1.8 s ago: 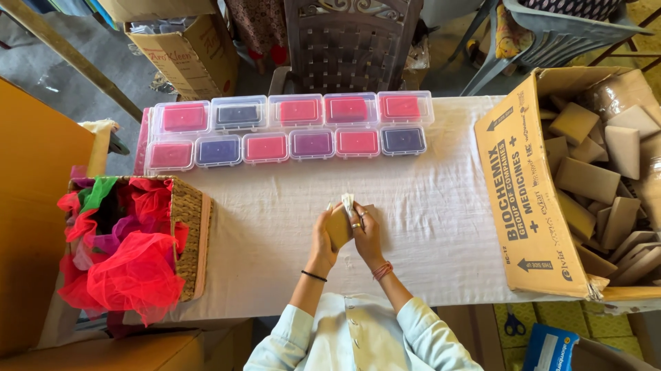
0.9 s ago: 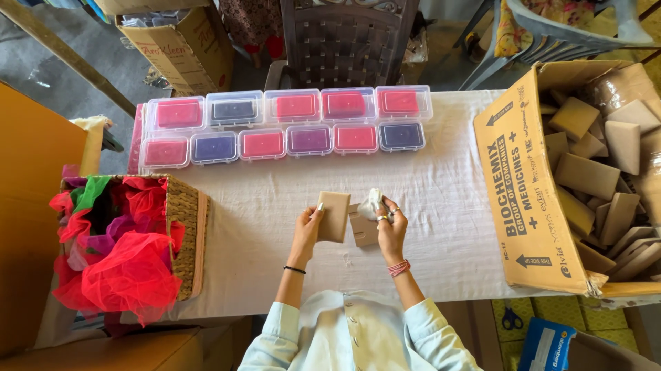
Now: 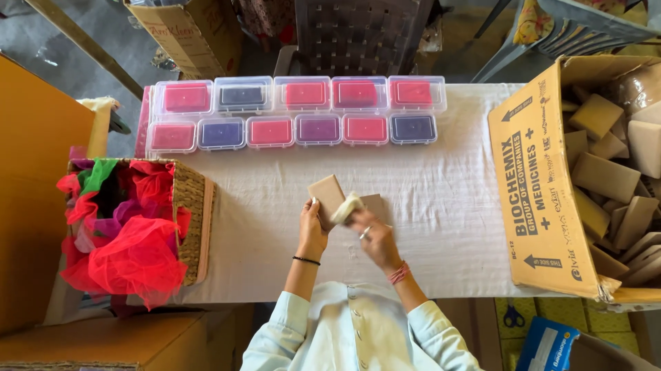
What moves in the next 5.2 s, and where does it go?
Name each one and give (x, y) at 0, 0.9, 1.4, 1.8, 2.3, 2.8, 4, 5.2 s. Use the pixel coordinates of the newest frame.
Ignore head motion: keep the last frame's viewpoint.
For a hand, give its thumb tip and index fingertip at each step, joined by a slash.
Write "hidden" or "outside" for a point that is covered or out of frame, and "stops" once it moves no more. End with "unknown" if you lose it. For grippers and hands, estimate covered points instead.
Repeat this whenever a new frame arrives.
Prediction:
tan notched wooden block: (327, 199) (326, 196) (291, 192) (285, 197) stops
tan notched wooden block: (373, 210) (373, 210) (373, 210) (374, 212) (363, 207) (344, 200) (346, 211) (342, 192)
white wiping cloth: (347, 208) (339, 192) (394, 216) (408, 220) (367, 203) (331, 200) (365, 199) (338, 201)
left hand: (314, 199)/(319, 195) (311, 196)/(333, 192) (280, 191)/(286, 196) (381, 234)/(367, 187) (365, 210)/(356, 184) (308, 192)/(337, 180) (318, 195)/(350, 190) (302, 188)/(343, 182)
right hand: (359, 228)/(347, 222) (342, 218)/(342, 193) (406, 227)/(402, 213) (419, 231)/(423, 212) (383, 224)/(379, 209) (334, 225)/(330, 201) (366, 200)/(368, 188) (346, 225)/(336, 196)

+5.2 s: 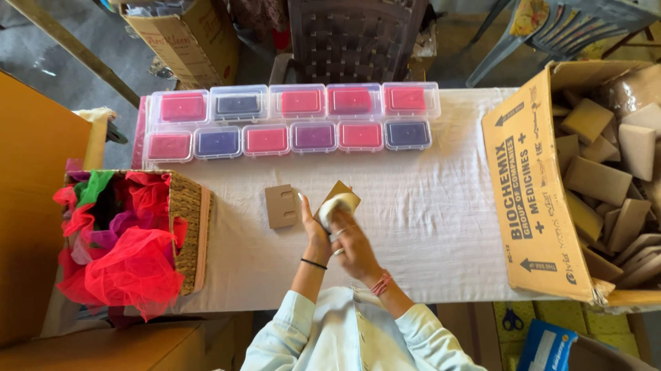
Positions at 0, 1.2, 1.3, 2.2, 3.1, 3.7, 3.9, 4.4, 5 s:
tan notched wooden block: (340, 201) (342, 211) (341, 209) (345, 211) (333, 222) (339, 219) (340, 218) (335, 216) (337, 223)
white wiping cloth: (336, 209) (339, 207) (329, 209) (324, 208) (339, 199) (362, 227) (359, 232) (341, 213) (355, 199)
left hand: (300, 197)/(341, 190) (307, 200)/(345, 197) (308, 201)/(344, 198) (308, 201)/(347, 197) (310, 203)/(345, 204) (306, 203)/(342, 206) (309, 205)/(334, 209) (314, 206)/(342, 206) (321, 206)/(346, 199)
right hand: (344, 233)/(334, 205) (337, 229)/(335, 212) (335, 233)/(331, 216) (330, 235)/(325, 213) (344, 221)/(345, 203) (368, 212)/(366, 201) (362, 214)/(362, 204) (343, 223)/(340, 208) (352, 229)/(356, 205)

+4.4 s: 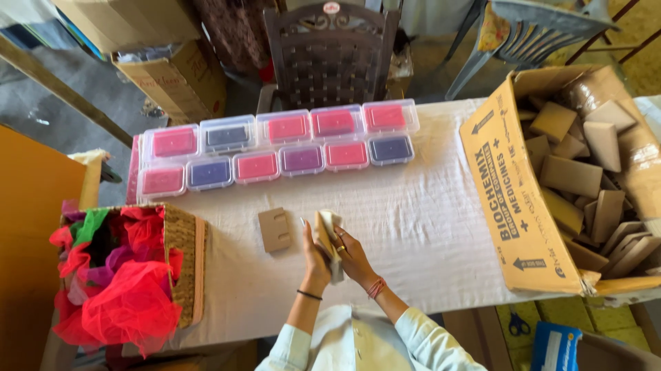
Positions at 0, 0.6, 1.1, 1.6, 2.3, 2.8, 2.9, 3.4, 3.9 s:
white wiping cloth: (330, 229) (343, 214) (333, 223) (317, 226) (321, 217) (329, 212) (349, 211) (348, 221) (341, 225)
left hand: (303, 225)/(331, 222) (310, 224)/(335, 216) (306, 223)/(335, 219) (298, 225)/(327, 217) (302, 225)/(333, 217) (313, 228)/(329, 220) (317, 229)/(330, 223) (322, 230)/(314, 214) (314, 227)/(299, 212)
right hand: (333, 239)/(329, 224) (342, 244)/(344, 221) (328, 252)/(332, 230) (324, 259)/(322, 236) (337, 252)/(323, 232) (338, 248)/(330, 234) (347, 239)/(341, 236) (348, 241)/(347, 225) (342, 247)/(342, 230)

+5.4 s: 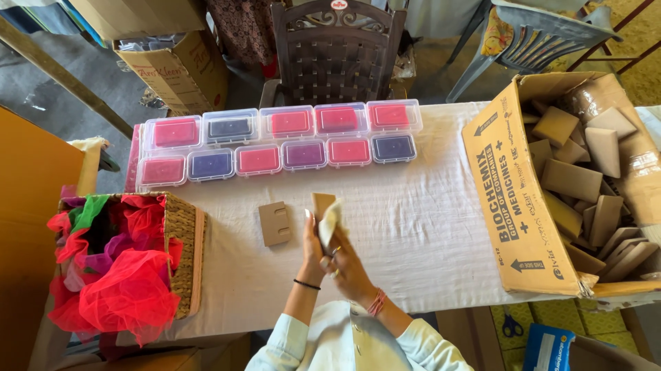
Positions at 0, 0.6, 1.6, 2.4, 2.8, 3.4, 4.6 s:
tan notched wooden block: (323, 211) (337, 211) (328, 216) (341, 221) (335, 223) (334, 226) (346, 230)
white wiping cloth: (330, 221) (328, 218) (338, 217) (349, 205) (336, 212) (343, 205) (355, 212)
left hand: (311, 217)/(332, 216) (313, 217)/(339, 212) (312, 217)/(341, 214) (339, 227)/(338, 211) (325, 221)/(342, 218) (326, 222)/(340, 220) (340, 230)/(345, 223)
right hand: (327, 253)/(332, 221) (324, 256)/(324, 221) (333, 245)/(331, 223) (354, 226)/(344, 218) (334, 240)/(332, 219) (336, 229)/(335, 211) (357, 226)/(344, 217)

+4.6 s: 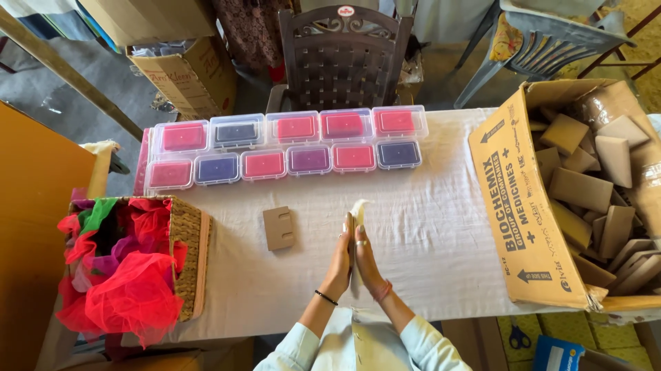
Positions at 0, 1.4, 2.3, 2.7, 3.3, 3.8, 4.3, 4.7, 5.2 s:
tan notched wooden block: (350, 233) (337, 227) (328, 222) (332, 226) (352, 265) (363, 256) (326, 225) (337, 221) (334, 237)
white wiping cloth: (358, 214) (343, 201) (339, 218) (338, 217) (346, 227) (385, 234) (342, 233) (347, 207) (340, 211)
left hand: (343, 233)/(349, 225) (329, 220)/(336, 218) (324, 226)/(316, 210) (323, 226)/(344, 219) (346, 240)/(351, 257) (356, 249)/(354, 247) (315, 223)/(306, 216) (333, 235)/(344, 228) (325, 234)/(339, 228)
right hand: (360, 229)/(347, 220) (359, 209)/(345, 218) (343, 241)/(337, 230) (344, 241)/(339, 224) (357, 221)/(353, 218) (397, 217)/(386, 228) (346, 245)/(346, 226) (347, 232)/(347, 212) (334, 238)/(335, 216)

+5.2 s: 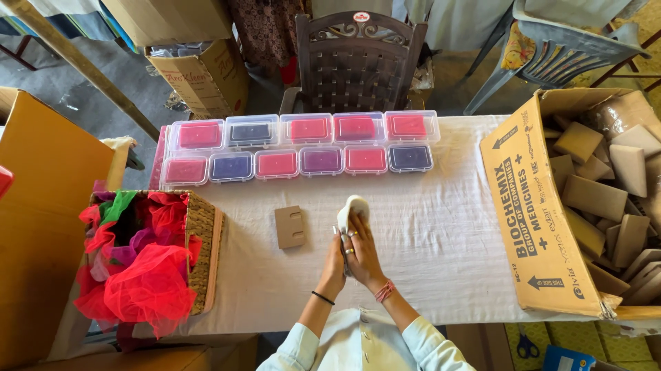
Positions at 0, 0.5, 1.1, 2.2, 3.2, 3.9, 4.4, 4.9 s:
tan notched wooden block: (344, 237) (356, 244) (350, 237) (360, 255) (335, 231) (363, 258) (348, 243) (334, 232)
white wiping cloth: (352, 211) (369, 230) (360, 222) (379, 233) (341, 231) (369, 229) (354, 231) (342, 233)
left hand: (335, 234)/(348, 228) (352, 236)/(360, 237) (350, 234)/(343, 218) (348, 238)/(359, 247) (331, 226)/(347, 223) (364, 245)/(367, 246) (340, 232)/(336, 219) (324, 226)/(349, 225)
right hand: (345, 237)/(347, 216) (373, 221)/(369, 228) (367, 239)/(360, 225) (378, 223)/(375, 232) (342, 254)/(343, 233) (375, 225)/(369, 231) (358, 239)/(355, 226) (349, 255)/(344, 233)

